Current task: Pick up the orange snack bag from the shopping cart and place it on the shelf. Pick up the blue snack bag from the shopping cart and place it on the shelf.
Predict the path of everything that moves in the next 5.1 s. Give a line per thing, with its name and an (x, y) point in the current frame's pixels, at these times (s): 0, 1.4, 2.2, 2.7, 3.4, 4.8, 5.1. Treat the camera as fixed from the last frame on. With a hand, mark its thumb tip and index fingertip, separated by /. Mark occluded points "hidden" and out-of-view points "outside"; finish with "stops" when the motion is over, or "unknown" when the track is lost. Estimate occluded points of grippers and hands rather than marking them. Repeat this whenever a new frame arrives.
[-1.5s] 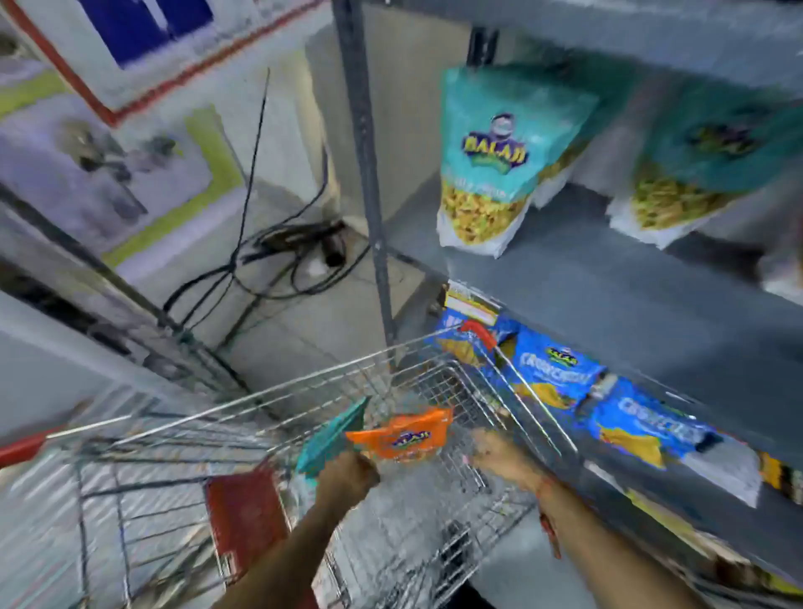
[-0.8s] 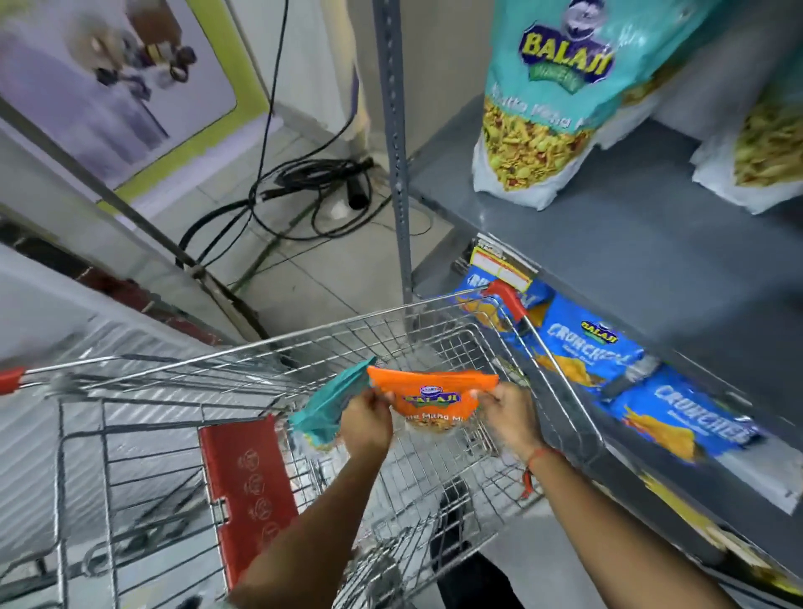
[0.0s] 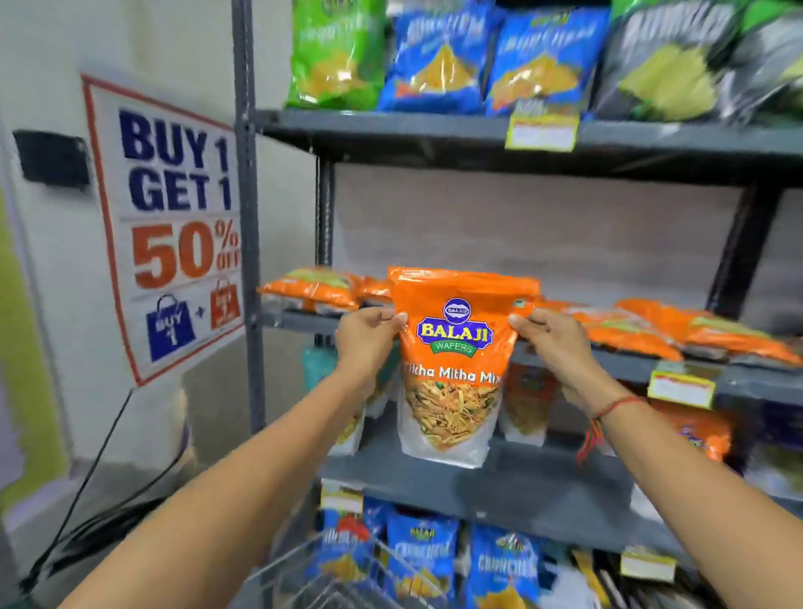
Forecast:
orange Balaji Tikha Mitha Mix bag: (454, 364) (549, 439) stops
teal Balaji Khatta Mitha Mix bag: outside outside outside outside outside (414, 364) (421, 388)
left hand: (404, 317)/(407, 319) (525, 409)/(527, 412) (388, 383)/(381, 378) outside outside (361, 312)/(359, 329) (374, 339)/(372, 351)
right hand: (509, 319)/(507, 333) (589, 410)/(588, 425) (488, 369)/(489, 367) (294, 585)/(292, 578) outside (466, 323)/(470, 333) (468, 346)/(469, 353)

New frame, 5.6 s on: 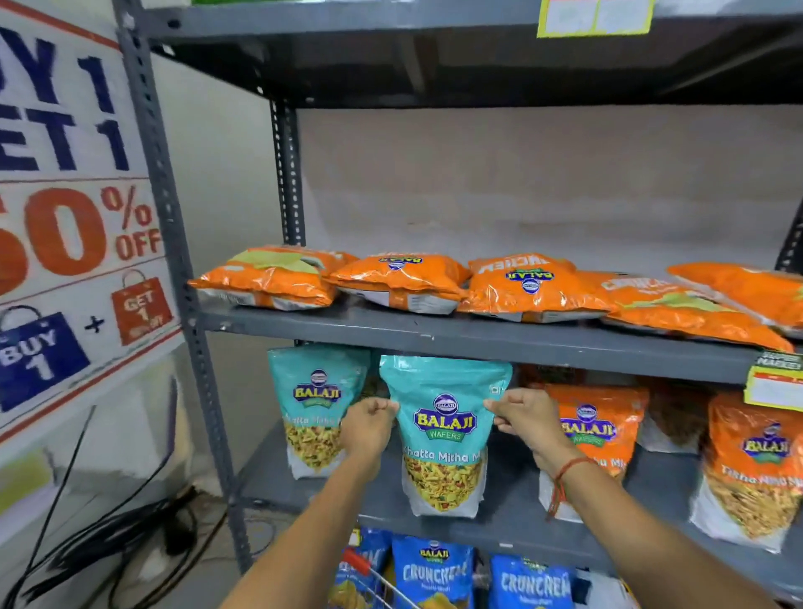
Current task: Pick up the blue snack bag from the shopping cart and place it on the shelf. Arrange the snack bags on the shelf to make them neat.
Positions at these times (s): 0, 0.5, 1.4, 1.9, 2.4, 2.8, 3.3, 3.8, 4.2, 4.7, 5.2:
orange Balaji Tikha Mitha Mix bag: (757, 468) (757, 468) (757, 468) (757, 468) (757, 468) (757, 468) (757, 468) (769, 467) (779, 461) (785, 469) hidden
left hand: (396, 407)/(398, 419) (416, 403)/(418, 408) (435, 477)/(415, 461) (545, 499)/(532, 482) (578, 504)/(549, 476) (566, 499)/(547, 478) (695, 511)/(672, 492) (736, 530)/(707, 501) (738, 526)/(703, 495) (511, 515)/(475, 488) (328, 477)/(305, 463)
right hand: (485, 403)/(488, 409) (490, 403)/(493, 405) (456, 494)/(468, 455) (584, 518)/(593, 491) (608, 518)/(609, 488) (603, 511)/(614, 480) (758, 535)/(770, 518) (765, 544)/(759, 511) (756, 544)/(770, 505) (564, 567)/(577, 535) (369, 497)/(376, 472)

